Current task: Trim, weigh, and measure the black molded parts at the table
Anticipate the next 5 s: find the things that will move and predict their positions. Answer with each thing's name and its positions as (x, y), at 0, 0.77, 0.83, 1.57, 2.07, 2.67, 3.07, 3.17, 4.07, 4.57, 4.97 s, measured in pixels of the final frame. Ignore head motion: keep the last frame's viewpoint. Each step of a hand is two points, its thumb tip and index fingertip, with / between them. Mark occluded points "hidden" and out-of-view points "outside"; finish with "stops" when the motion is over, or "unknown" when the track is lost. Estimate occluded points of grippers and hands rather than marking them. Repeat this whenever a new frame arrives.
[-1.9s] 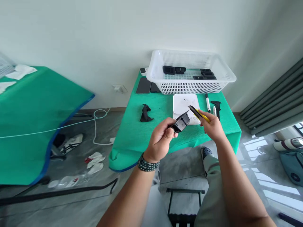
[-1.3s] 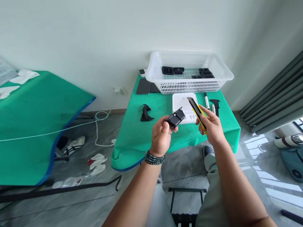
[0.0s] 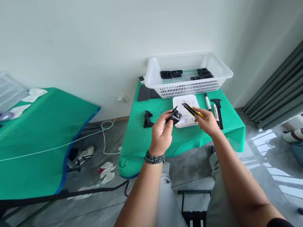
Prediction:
black molded plastic part: (175, 116) (177, 117) (179, 117) (177, 120) (193, 125) (183, 130) (174, 127) (169, 130) (181, 133) (190, 138) (176, 131)
yellow utility knife: (194, 112) (188, 116) (189, 115) (190, 118) (199, 115) (197, 130) (202, 120) (199, 121) (200, 124) (198, 120) (196, 123)
left hand: (172, 118)/(174, 114) (174, 117)/(175, 116) (174, 116)/(178, 116) (176, 125)/(178, 117) (197, 138)/(200, 126) (185, 129)/(185, 129) (167, 126)/(172, 124) (158, 123)/(169, 123) (174, 135)/(181, 129) (189, 137)/(194, 139) (174, 133)/(176, 135)
right hand: (192, 115)/(190, 107) (189, 117)/(185, 106) (188, 116)/(185, 106) (196, 117)/(191, 109) (197, 115)/(196, 104) (203, 133)/(197, 122) (205, 124)/(201, 114) (201, 125)/(197, 116) (198, 125)/(200, 115) (196, 126)/(198, 114) (197, 127)/(195, 117)

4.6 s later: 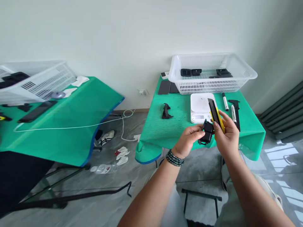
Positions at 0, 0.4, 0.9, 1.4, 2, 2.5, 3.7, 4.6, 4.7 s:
black molded plastic part: (206, 132) (193, 124) (195, 126) (187, 122) (197, 139) (190, 120) (180, 118) (193, 125) (193, 124)
yellow utility knife: (216, 115) (214, 118) (214, 124) (209, 122) (228, 113) (213, 123) (204, 126) (234, 108) (233, 109)
left hand: (207, 131)/(211, 134) (191, 125)/(192, 128) (191, 126)/(191, 131) (178, 109)/(189, 116) (200, 118)/(204, 130) (182, 113)/(183, 113) (173, 111)/(172, 114) (186, 118)/(186, 115) (187, 117)/(186, 113)
right hand: (214, 121)/(217, 110) (216, 122)/(213, 113) (213, 127)/(209, 120) (212, 127)/(208, 117) (229, 117)/(225, 111) (214, 127)/(213, 127) (203, 128)/(209, 132) (232, 106)/(232, 113) (230, 106)/(230, 112)

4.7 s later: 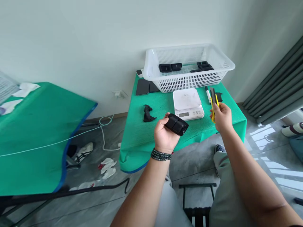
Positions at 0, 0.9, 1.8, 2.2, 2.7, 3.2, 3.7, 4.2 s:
black molded plastic part: (177, 125) (176, 123) (173, 128) (172, 127) (168, 127) (169, 124) (167, 127) (163, 127)
yellow utility knife: (214, 103) (209, 106) stops
black caliper: (220, 97) (220, 97) (220, 97) (221, 104) (229, 100) (201, 146) (198, 145) (181, 134)
left hand: (169, 118)/(168, 114) (168, 116)/(168, 112) (165, 123)/(164, 118) (162, 121)/(161, 116) (159, 122)/(159, 116) (163, 126)/(161, 113) (154, 112)/(164, 112) (156, 116)/(166, 107)
right hand: (211, 100)/(213, 106) (205, 108)/(207, 108) (221, 107)/(220, 100) (221, 111)/(220, 101) (222, 110)/(224, 107) (185, 138)/(185, 133) (189, 131)/(188, 131) (176, 127)/(179, 137)

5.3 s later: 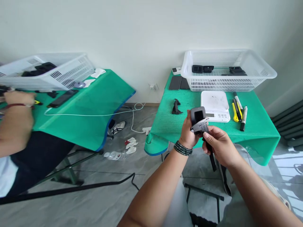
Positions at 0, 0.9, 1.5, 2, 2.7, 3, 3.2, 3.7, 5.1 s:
black molded plastic part: (198, 117) (188, 124) (194, 127) (193, 128) (192, 123) (190, 124) (190, 125) (193, 126) (193, 138)
black caliper: (207, 141) (192, 154) (198, 150) (196, 152) (192, 150) (198, 150) (198, 151) (200, 151) (198, 156)
left hand: (188, 107)/(203, 118) (183, 107)/(190, 121) (187, 104)/(195, 123) (193, 108)/(195, 123) (194, 105)/(195, 120) (197, 106)/(197, 119) (198, 106)/(199, 120) (201, 110)/(202, 122) (205, 123)/(203, 132)
right hand: (203, 134)/(201, 136) (190, 149)/(187, 152) (196, 142)/(191, 152) (193, 145)/(189, 152) (192, 143)/(187, 156) (198, 146)/(194, 155) (195, 154)/(192, 156) (194, 147)/(197, 155) (192, 158)/(202, 161)

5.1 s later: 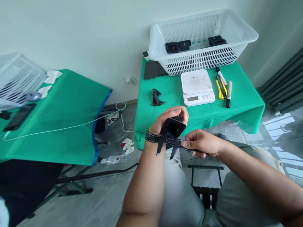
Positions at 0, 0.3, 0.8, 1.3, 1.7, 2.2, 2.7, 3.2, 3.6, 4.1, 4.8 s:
black molded plastic part: (174, 128) (167, 110) (175, 113) (176, 113) (166, 106) (160, 109) (156, 108) (159, 106) (165, 105) (170, 105) (195, 107)
black caliper: (182, 144) (194, 120) (198, 113) (198, 113) (198, 112) (186, 120) (193, 112) (240, 75) (236, 78) (237, 86) (237, 86)
left hand: (183, 109)/(184, 120) (166, 98)/(171, 103) (172, 102)/(177, 104) (174, 99)/(179, 104) (156, 99)/(162, 100) (147, 101)/(162, 105) (138, 102)/(151, 103) (147, 100)/(156, 102) (156, 99)/(162, 101) (161, 97)/(167, 101) (175, 98)/(192, 92)
right hand: (175, 149)/(190, 148) (190, 122)/(204, 129) (201, 116)/(197, 119) (203, 115)/(196, 117) (197, 115)/(204, 123) (187, 123)/(183, 127) (190, 115)/(197, 124) (236, 88)/(244, 71) (233, 88)/(233, 77) (232, 94)/(226, 86) (192, 108)/(193, 111)

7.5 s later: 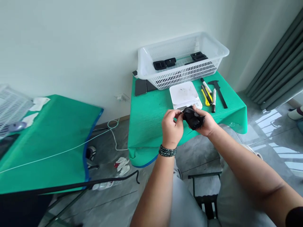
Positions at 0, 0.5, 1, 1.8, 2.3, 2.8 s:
black molded plastic part: (194, 119) (196, 117) (198, 115) (204, 106) (192, 110) (187, 115)
black wiping cloth: (190, 116) (191, 112) (193, 112) (200, 127) (176, 116) (185, 112)
left hand: (182, 113)/(182, 114) (187, 117)/(189, 117) (191, 121)/(194, 123) (209, 133)/(210, 135) (196, 122)/(192, 128) (190, 117)/(184, 105)
right hand: (190, 104)/(188, 108) (193, 101)/(194, 107) (195, 102)/(197, 106) (205, 94)/(205, 98) (196, 100)/(192, 106) (192, 108)/(188, 123)

